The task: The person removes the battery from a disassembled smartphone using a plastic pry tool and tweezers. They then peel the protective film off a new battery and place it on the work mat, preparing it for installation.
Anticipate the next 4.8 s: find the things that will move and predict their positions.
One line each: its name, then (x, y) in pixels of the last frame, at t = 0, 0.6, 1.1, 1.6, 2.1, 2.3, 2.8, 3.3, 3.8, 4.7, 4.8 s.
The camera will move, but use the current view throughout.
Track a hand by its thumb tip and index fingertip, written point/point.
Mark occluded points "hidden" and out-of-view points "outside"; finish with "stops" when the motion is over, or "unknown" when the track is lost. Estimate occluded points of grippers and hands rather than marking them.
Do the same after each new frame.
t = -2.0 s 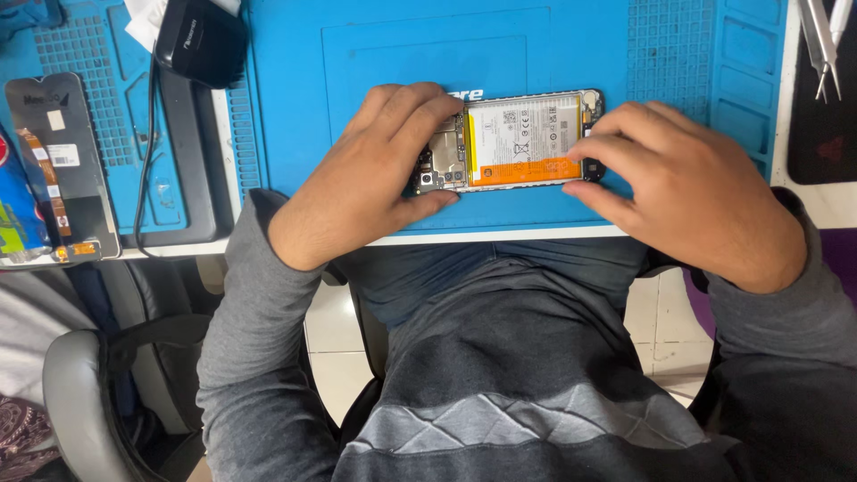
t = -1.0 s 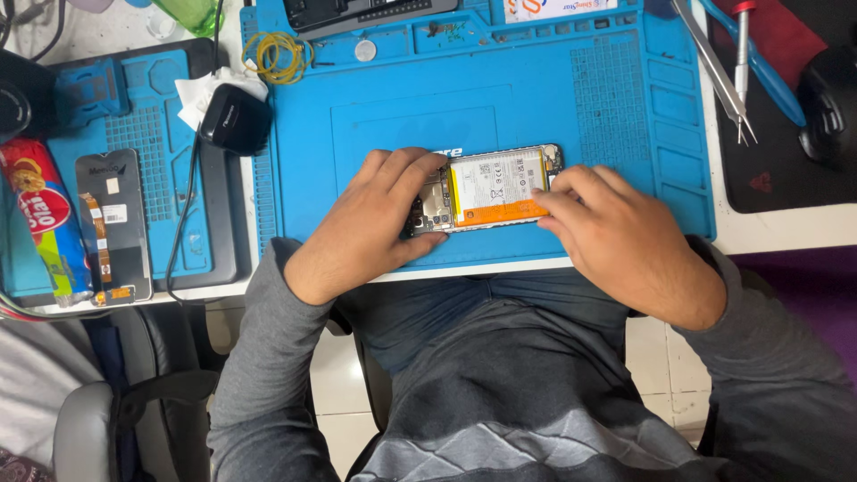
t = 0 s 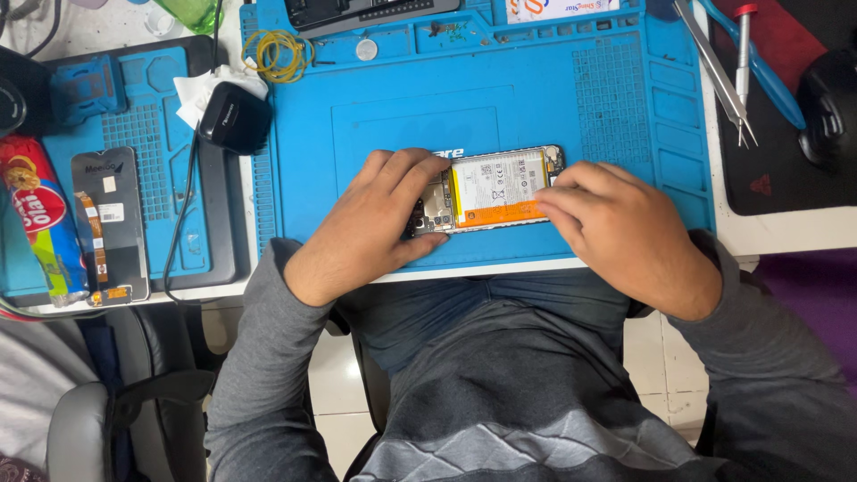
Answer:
right hand: (543, 212)/(546, 199) (540, 208)/(553, 200) (539, 215)/(552, 203) (537, 215)/(552, 207) (536, 223)/(546, 208) (540, 221)/(547, 206) (534, 210)/(542, 203) (545, 218)/(545, 213) (520, 220)/(523, 209) (506, 221)/(509, 208) (503, 217)/(510, 211)

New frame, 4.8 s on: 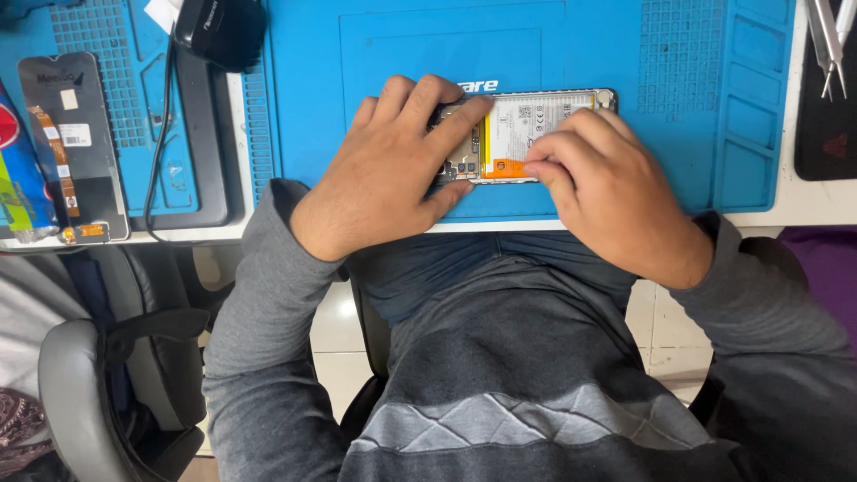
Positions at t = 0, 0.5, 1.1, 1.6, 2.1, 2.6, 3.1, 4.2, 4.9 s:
left hand: (457, 189)/(486, 98) (459, 189)/(486, 98) (498, 189)/(497, 171) (489, 205)/(495, 178) (490, 212)/(498, 187) (489, 208)/(500, 184) stops
right hand: (530, 170)/(539, 163) (533, 182)/(536, 175) (568, 177)/(561, 154) (568, 183)/(568, 158) (558, 174)/(555, 150) (548, 181)/(559, 166) (550, 177)/(558, 163) (547, 180)/(548, 144) (548, 178)/(550, 138)

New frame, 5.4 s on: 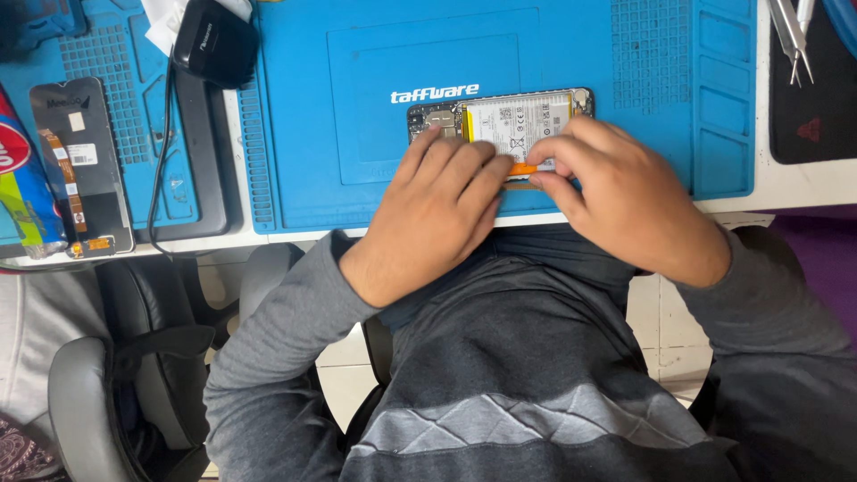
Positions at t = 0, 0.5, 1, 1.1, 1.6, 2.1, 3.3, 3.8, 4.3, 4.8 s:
left hand: (491, 205)/(504, 158) (495, 196)/(518, 165) (496, 198)/(519, 168) (496, 198)/(519, 165) (501, 193)/(517, 155) (505, 191)/(510, 155) (502, 190)/(506, 176) (504, 187)/(505, 172) (499, 199)/(526, 178) (500, 235)/(518, 188)
right hand: (537, 187)/(538, 161) (530, 183)/(535, 155) (537, 175)/(541, 161) (534, 174)/(537, 159) (530, 175)/(544, 157) (529, 179)/(527, 159) (531, 197)/(530, 177) (540, 177)/(532, 167) (548, 178)/(539, 178) (545, 172)/(534, 170)

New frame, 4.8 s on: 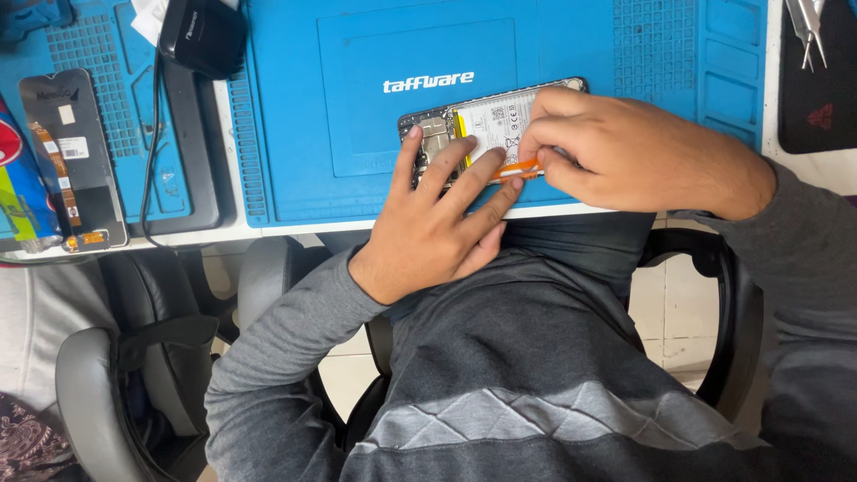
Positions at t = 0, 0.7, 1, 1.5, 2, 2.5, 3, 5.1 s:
opened smartphone with battery: (497, 138) (489, 143) (488, 137) (488, 139) (484, 135) (481, 135) (485, 137) (487, 113)
orange battery pull tab: (518, 169) (513, 177) (515, 173) (514, 173) (507, 170) (505, 169) (509, 169) (525, 139)
left hand: (499, 229)/(516, 181) (495, 227)/(507, 185) (494, 222)/(503, 182) (482, 206)/(497, 170) (454, 190)/(462, 166) (444, 183)/(451, 176) (456, 183)/(459, 168) (471, 179)/(488, 151)
right hand: (544, 164)/(534, 163) (544, 185)/(553, 164) (544, 174)/(560, 161) (541, 177)/(562, 163) (533, 172)/(548, 151) (546, 168)/(549, 153) (538, 163)/(571, 175) outside

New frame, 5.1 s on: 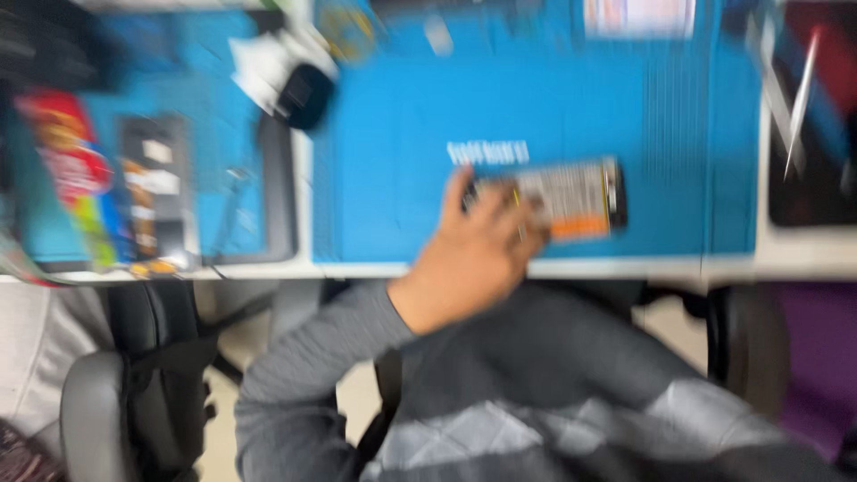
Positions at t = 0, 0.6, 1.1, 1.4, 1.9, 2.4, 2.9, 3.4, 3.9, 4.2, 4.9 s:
opened smartphone with battery: (544, 202) (544, 221) (547, 218) (544, 215) (545, 216) (544, 216) (542, 225) (548, 225) (544, 222) (544, 221) (538, 226)
orange battery pull tab: (573, 228) (564, 245) (569, 244) (563, 241) (565, 240) (544, 243) (536, 249) (541, 248) (546, 245) (545, 243) (555, 247)
left hand: (522, 253)/(539, 233) (537, 257)/(538, 243) (547, 266)/(552, 252) (534, 283)/(547, 253) (533, 284)/(545, 254) (530, 286)/(544, 256) (527, 300)/(535, 271) (496, 272)/(499, 209) (495, 260)/(495, 209) (496, 260)/(493, 209) (512, 264)/(526, 228)
right hand: (597, 44)/(585, 29) (591, 233)/(594, 225) (602, 227)/(596, 221) (587, 242)/(587, 219) (556, 253)/(553, 220) (546, 259)/(544, 237) (554, 268)/(546, 256) (557, 268)/(547, 260) (544, 268)/(544, 262) (539, 268)/(547, 268) (566, 260)/(570, 225)

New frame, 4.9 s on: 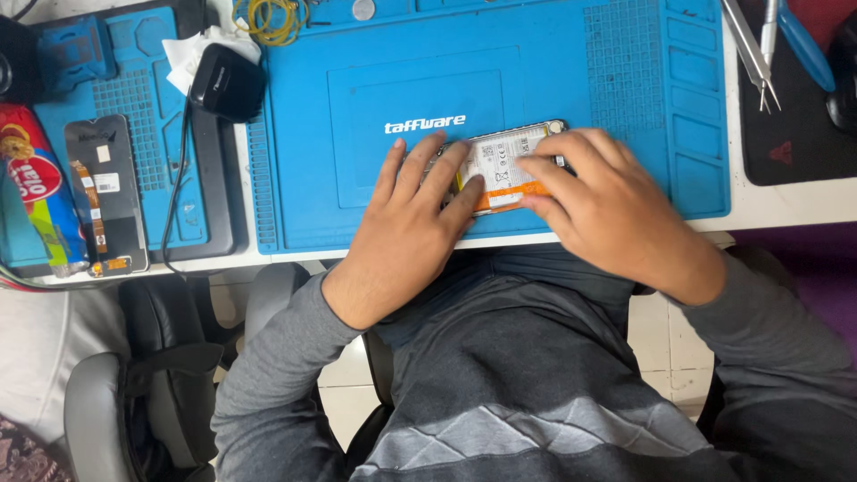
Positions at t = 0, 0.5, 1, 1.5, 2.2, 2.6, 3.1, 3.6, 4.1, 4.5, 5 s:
opened smartphone with battery: (489, 173) (485, 170) (484, 174) (488, 173) (488, 163) (484, 161) (480, 164) (480, 169) (478, 173) (477, 164) (479, 194)
orange battery pull tab: (512, 194) (512, 193) (509, 199) (512, 201) (510, 196) (501, 194) (498, 195) (502, 201) (503, 204) (503, 196) (500, 217)
left hand: (469, 219)/(477, 177) (461, 218)/(483, 178) (476, 214)/(484, 178) (480, 216)/(483, 195) (474, 205)/(476, 191) (450, 210)/(455, 178) (461, 206)/(464, 188) (454, 213)/(457, 204) (459, 220)/(453, 202) (457, 210)/(455, 190) (448, 251)/(428, 158)
right hand: (526, 206)/(523, 167) (536, 212)/(546, 176) (541, 196)/(549, 182) (540, 205)/(550, 191) (553, 201)/(539, 189) (553, 199)/(538, 183) (548, 192)/(538, 185) (548, 209)/(540, 191) (534, 198)/(550, 204) (543, 188)/(551, 189) (530, 209)/(543, 193)

